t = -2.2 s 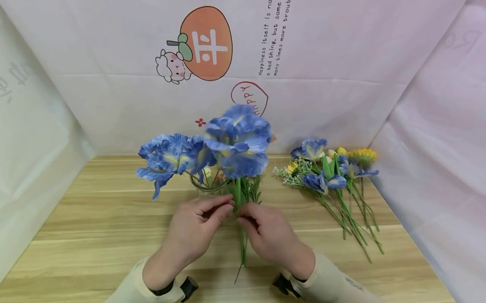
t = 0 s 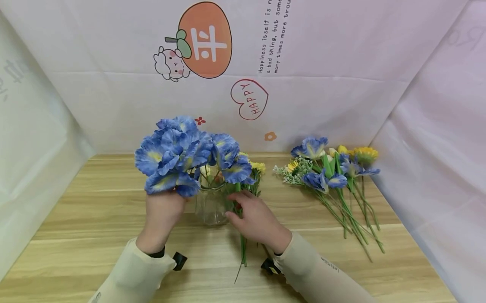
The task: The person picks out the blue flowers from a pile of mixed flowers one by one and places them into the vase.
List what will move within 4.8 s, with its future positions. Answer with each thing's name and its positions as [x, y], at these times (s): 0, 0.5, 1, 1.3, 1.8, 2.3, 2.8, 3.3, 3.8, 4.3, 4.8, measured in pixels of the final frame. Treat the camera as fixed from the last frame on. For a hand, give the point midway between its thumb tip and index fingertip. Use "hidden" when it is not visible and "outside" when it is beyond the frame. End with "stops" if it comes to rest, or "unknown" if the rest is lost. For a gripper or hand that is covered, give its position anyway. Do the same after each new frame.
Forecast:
blue iris flower: [324, 180] [324, 180] [324, 180] [324, 180] [324, 180] [324, 180] [324, 180] [325, 183] [323, 162] [311, 149] [305, 135]
left hand: [187, 178] [195, 171] [198, 173] [210, 183] [216, 190] [216, 189] [216, 190] [216, 190] [217, 190] [211, 191] [208, 227]
right hand: [230, 206] [231, 206] [232, 207] [237, 208] [243, 208] [285, 192] [352, 213] [356, 218] [353, 207] [325, 193] [307, 186]

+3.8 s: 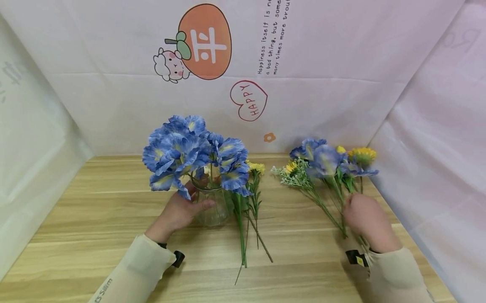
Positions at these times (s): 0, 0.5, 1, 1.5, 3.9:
blue iris flower: [323, 162] [310, 147] [306, 133] [241, 156] [192, 182]
left hand: [216, 190] [211, 191] [208, 228] [242, 212] [193, 184]
right hand: [352, 207] [325, 193] [306, 186] [255, 203] [233, 220]

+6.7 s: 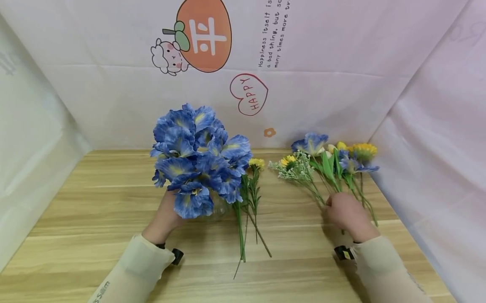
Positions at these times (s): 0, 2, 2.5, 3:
white and yellow flower sprig bunch: [293, 168] [251, 174] [253, 170] [253, 170]
right hand: [334, 211] [254, 218] [269, 213] [306, 206]

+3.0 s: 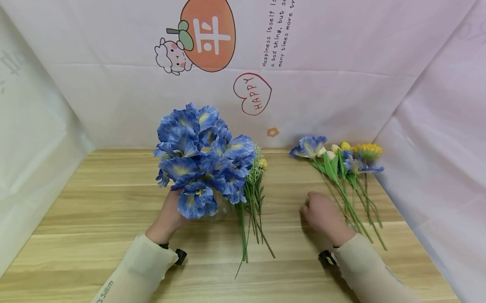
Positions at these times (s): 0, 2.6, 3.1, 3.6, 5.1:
blue iris flower: [309, 147] [306, 148] [305, 124] [303, 104] [128, 67]
right hand: [310, 207] [328, 213] [317, 202] [291, 199] [237, 195]

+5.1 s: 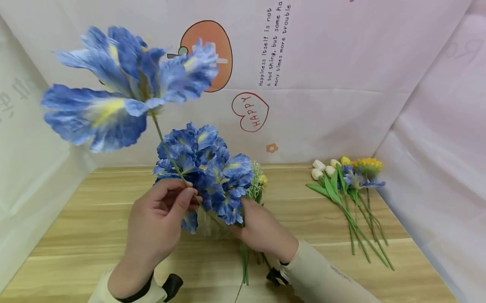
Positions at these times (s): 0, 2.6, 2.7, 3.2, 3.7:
blue iris flower: [129, 88] [142, 199] [137, 193] [114, 191] [114, 178]
left hand: [197, 190] [196, 180] [192, 177] [176, 176] [188, 211]
right hand: [237, 211] [220, 205] [220, 207] [217, 213] [219, 213]

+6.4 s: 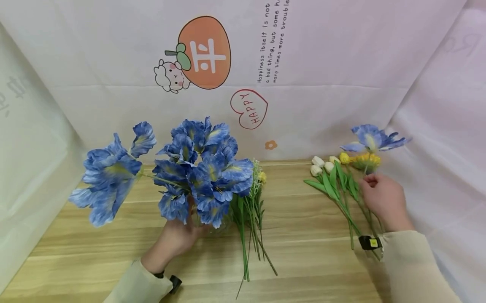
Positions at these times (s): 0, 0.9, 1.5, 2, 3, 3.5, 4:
blue iris flower: [374, 141] [310, 132] [231, 176] [203, 173] [117, 166] [158, 180] [181, 188]
left hand: [204, 211] [241, 243] [247, 224] unknown
right hand: [365, 182] [303, 187] [249, 223] [236, 234] [240, 232] [240, 233] [239, 229]

